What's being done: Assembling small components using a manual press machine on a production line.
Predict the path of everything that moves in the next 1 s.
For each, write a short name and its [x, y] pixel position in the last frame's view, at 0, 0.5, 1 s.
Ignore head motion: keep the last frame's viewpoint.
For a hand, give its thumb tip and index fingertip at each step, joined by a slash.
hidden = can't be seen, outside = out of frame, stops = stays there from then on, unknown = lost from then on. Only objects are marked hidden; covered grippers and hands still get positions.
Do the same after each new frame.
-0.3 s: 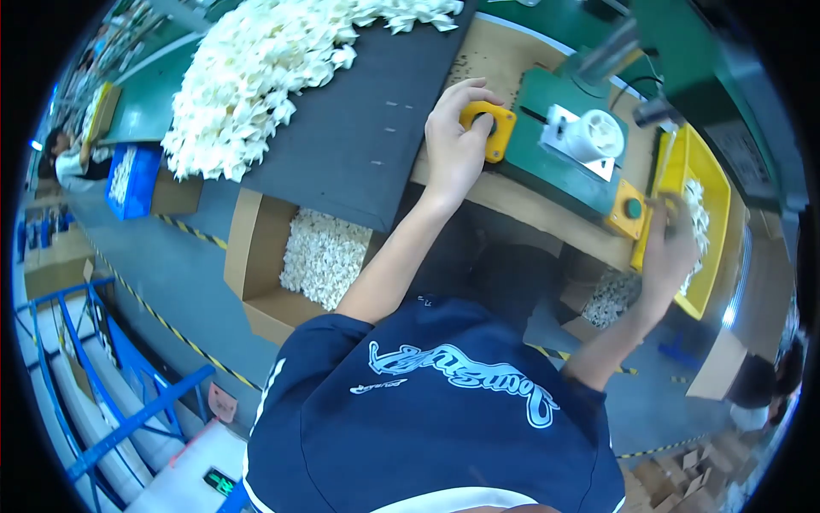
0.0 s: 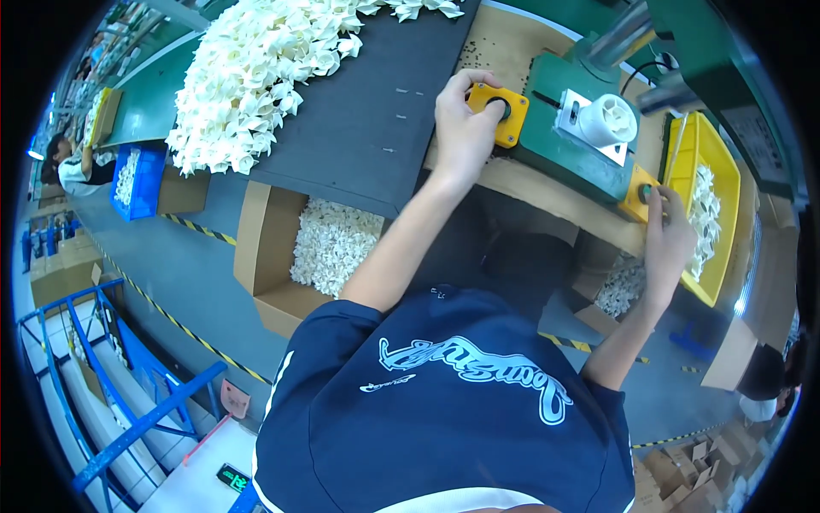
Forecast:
small black-and-white ball assembly: hidden [577, 258] [712, 208]
left hand: [499, 104]/[497, 81] [337, 71]/[328, 48] [367, 45]/[357, 27]
right hand: [658, 196]/[659, 190] [594, 216]/[574, 212] [693, 184]/[706, 188]

